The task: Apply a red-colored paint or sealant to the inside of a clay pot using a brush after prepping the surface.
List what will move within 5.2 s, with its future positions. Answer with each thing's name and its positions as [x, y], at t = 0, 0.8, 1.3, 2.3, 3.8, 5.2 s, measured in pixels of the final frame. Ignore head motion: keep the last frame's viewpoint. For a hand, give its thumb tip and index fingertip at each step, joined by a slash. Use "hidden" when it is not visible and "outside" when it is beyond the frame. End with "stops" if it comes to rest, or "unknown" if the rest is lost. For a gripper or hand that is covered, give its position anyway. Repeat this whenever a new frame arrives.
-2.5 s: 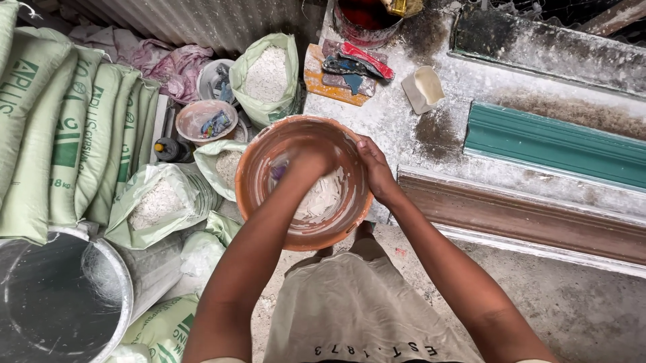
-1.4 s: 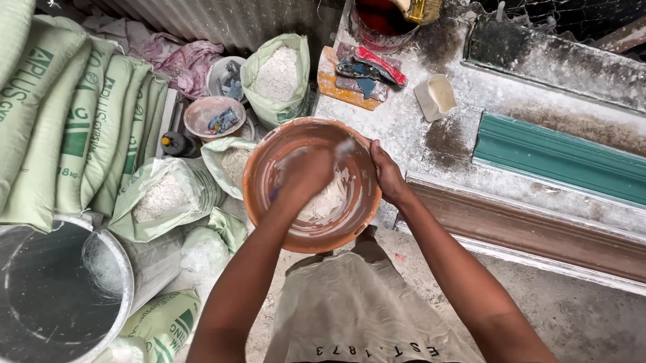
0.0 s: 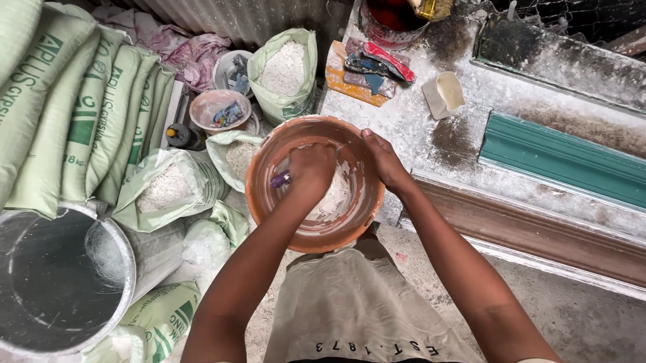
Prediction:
orange clay-colored pot: [315, 184] [311, 188] [329, 162] [322, 165] [327, 203] [318, 193]
purple flip-flop sole scraper: [283, 178] [291, 199] [337, 230] hidden [346, 215] [321, 196]
left hand: [330, 168]/[330, 169] [338, 187]/[336, 191] [360, 179]/[360, 181] [329, 197]/[327, 198] [346, 169]/[342, 162] [333, 168]/[326, 161]
right hand: [366, 131]/[354, 132] [351, 139]/[339, 132] [357, 127]/[344, 112] [329, 117]/[314, 107] [307, 168]/[290, 157] [289, 166]/[280, 155]

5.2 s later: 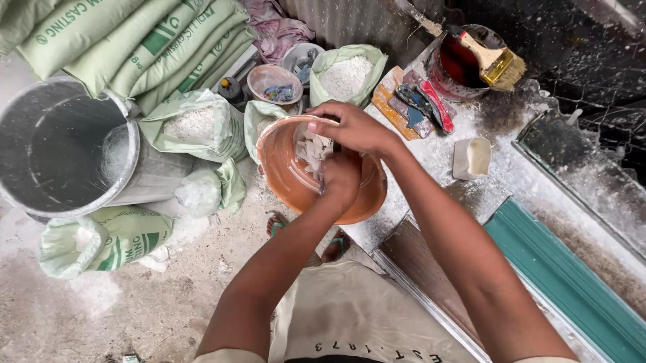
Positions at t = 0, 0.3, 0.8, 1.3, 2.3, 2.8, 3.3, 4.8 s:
orange clay-colored pot: [321, 168] [323, 172] [320, 169] [319, 171] [311, 174] [313, 179] [308, 173] [307, 169]
purple flip-flop sole scraper: [322, 186] [319, 176] [313, 160] [307, 145] [263, 165] hidden hidden [237, 152]
left hand: [345, 167]/[342, 158] [350, 165]/[350, 159] [338, 155]/[338, 145] [324, 161]/[327, 156] [311, 155]/[309, 151] [313, 148]/[311, 139] [308, 142]/[305, 130] [293, 144]/[293, 129]
right hand: [310, 130]/[306, 121] [307, 135]/[302, 125] [305, 132]/[302, 125] [312, 121]/[312, 117] [299, 124]/[303, 118] [300, 122]/[305, 119] [296, 122]/[298, 117] [291, 113]/[294, 114]

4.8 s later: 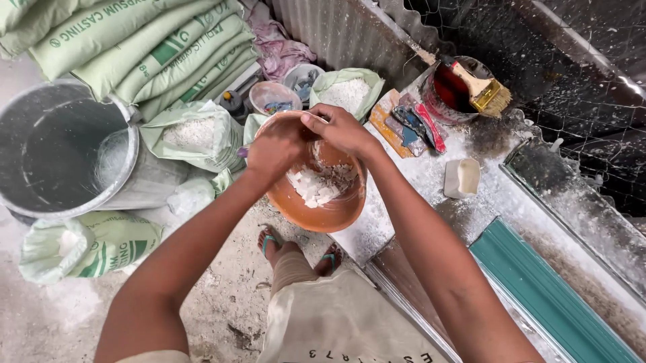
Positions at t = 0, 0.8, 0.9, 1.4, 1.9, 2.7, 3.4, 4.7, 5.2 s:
purple flip-flop sole scraper: [244, 152] hidden hidden hidden [263, 215] [315, 204] [322, 191] hidden hidden
left hand: [299, 150]/[300, 136] [295, 170]/[290, 173] [284, 160]/[280, 161] [278, 176]/[276, 176] [288, 187]/[286, 186] [339, 172]/[338, 173] [344, 158]/[344, 155] [315, 182]/[317, 181] [305, 198]/[304, 197]
right hand: [301, 119]/[303, 121] [309, 111]/[310, 115] [311, 111]/[312, 114] [317, 112]/[317, 117] [313, 117]/[314, 119] [319, 129]/[316, 125] [313, 138]/[310, 133] [314, 128]/[313, 125] [323, 124]/[322, 121]

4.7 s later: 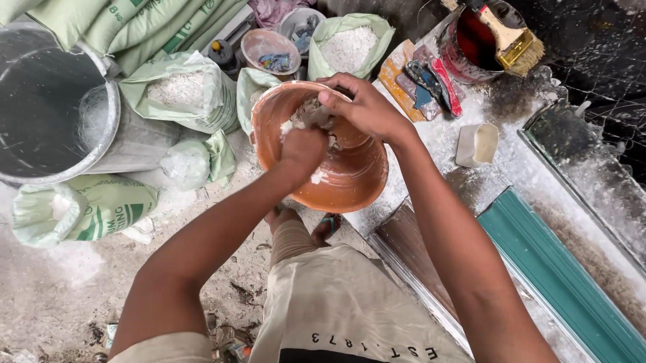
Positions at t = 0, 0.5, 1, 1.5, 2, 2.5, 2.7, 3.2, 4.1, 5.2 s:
orange clay-colored pot: [320, 147] [320, 143] [323, 135] [323, 140] [329, 140] [370, 149] [362, 164] [360, 168] [353, 169] [355, 163]
purple flip-flop sole scraper: hidden hidden [246, 170] [260, 163] [248, 143] [357, 198] [392, 172] [355, 205] [370, 222] [378, 183]
left hand: [318, 154]/[321, 153] [308, 173]/[307, 172] [290, 162]/[292, 156] [300, 176]/[303, 168] [280, 147]/[282, 137] [386, 165]/[379, 168] [393, 137]/[393, 141] [392, 155]/[388, 151] [397, 174]/[398, 163] [384, 147]/[389, 158]
right hand: [319, 97]/[317, 91] [330, 92]/[328, 87] [345, 86]/[343, 89] [343, 88]/[344, 93] [356, 90]/[352, 88] [412, 109]/[407, 92] [402, 122]/[393, 107] [397, 132]/[384, 116] [387, 133]/[377, 119] [404, 128]/[395, 117]

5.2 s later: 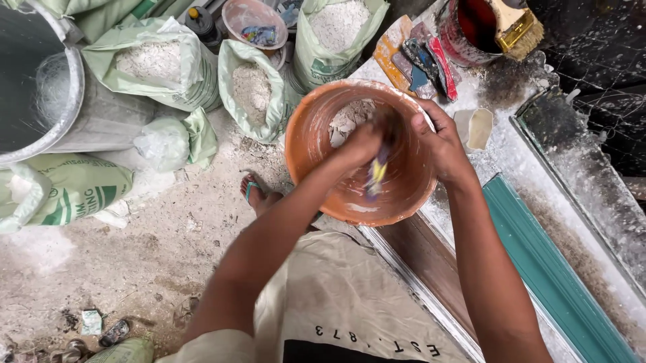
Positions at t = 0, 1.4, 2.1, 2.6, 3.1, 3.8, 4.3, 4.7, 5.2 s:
orange clay-colored pot: [360, 152] [352, 149] [335, 148] [341, 146] [344, 142] [351, 143] [356, 148] [374, 146] [421, 151]
purple flip-flop sole scraper: [378, 171] [352, 185] [343, 209] [326, 189] [308, 153] [312, 151] [314, 135] [316, 119] [319, 92]
left hand: [386, 134]/[389, 145] [391, 150]/[395, 144] [360, 173]/[362, 166] [356, 169]/[356, 168] [350, 156]/[350, 152] [346, 146]/[345, 141] [348, 147]/[349, 146] [342, 145]/[349, 140] [316, 110]/[307, 91]
right hand: [415, 116]/[404, 103] [387, 103]/[376, 93] [343, 93]/[341, 83] [354, 91]/[352, 81] [356, 86]/[350, 79] [373, 85]/[365, 79] [366, 89]/[361, 79] [403, 88]/[397, 77] [478, 157]/[489, 129]

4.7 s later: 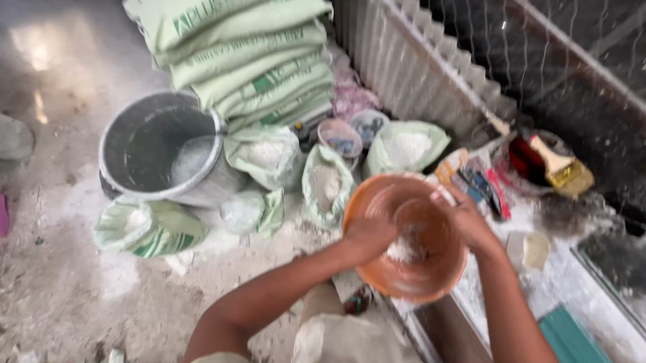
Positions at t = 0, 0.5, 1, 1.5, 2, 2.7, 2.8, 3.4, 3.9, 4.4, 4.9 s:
orange clay-colored pot: [406, 237] [448, 248] [568, 299] [469, 284] [315, 197] [357, 146] [363, 139] [316, 99] [330, 166] [414, 225] outside
purple flip-flop sole scraper: [363, 205] [369, 187] [437, 214] [424, 183] [424, 183] [424, 183] [424, 183] [424, 183] [424, 183] [441, 195] [455, 204]
left hand: [379, 232]/[384, 229] [363, 200]/[357, 186] [408, 222]/[425, 206] [420, 221]/[429, 218] [254, 183]/[282, 197] [316, 124]/[313, 105] [335, 118]/[332, 74] [345, 104]/[343, 64] [272, 131]/[300, 140] [359, 162]/[382, 175] [421, 204]/[432, 194]
right hand: [432, 194]/[428, 186] [500, 262]/[510, 239] [616, 354]/[637, 332] [531, 320]/[540, 296] [390, 204]/[368, 195] [381, 171]/[372, 161] [382, 161]/[374, 150] [355, 107]/[349, 80] [406, 159]/[396, 148] [440, 270]/[452, 255] outside

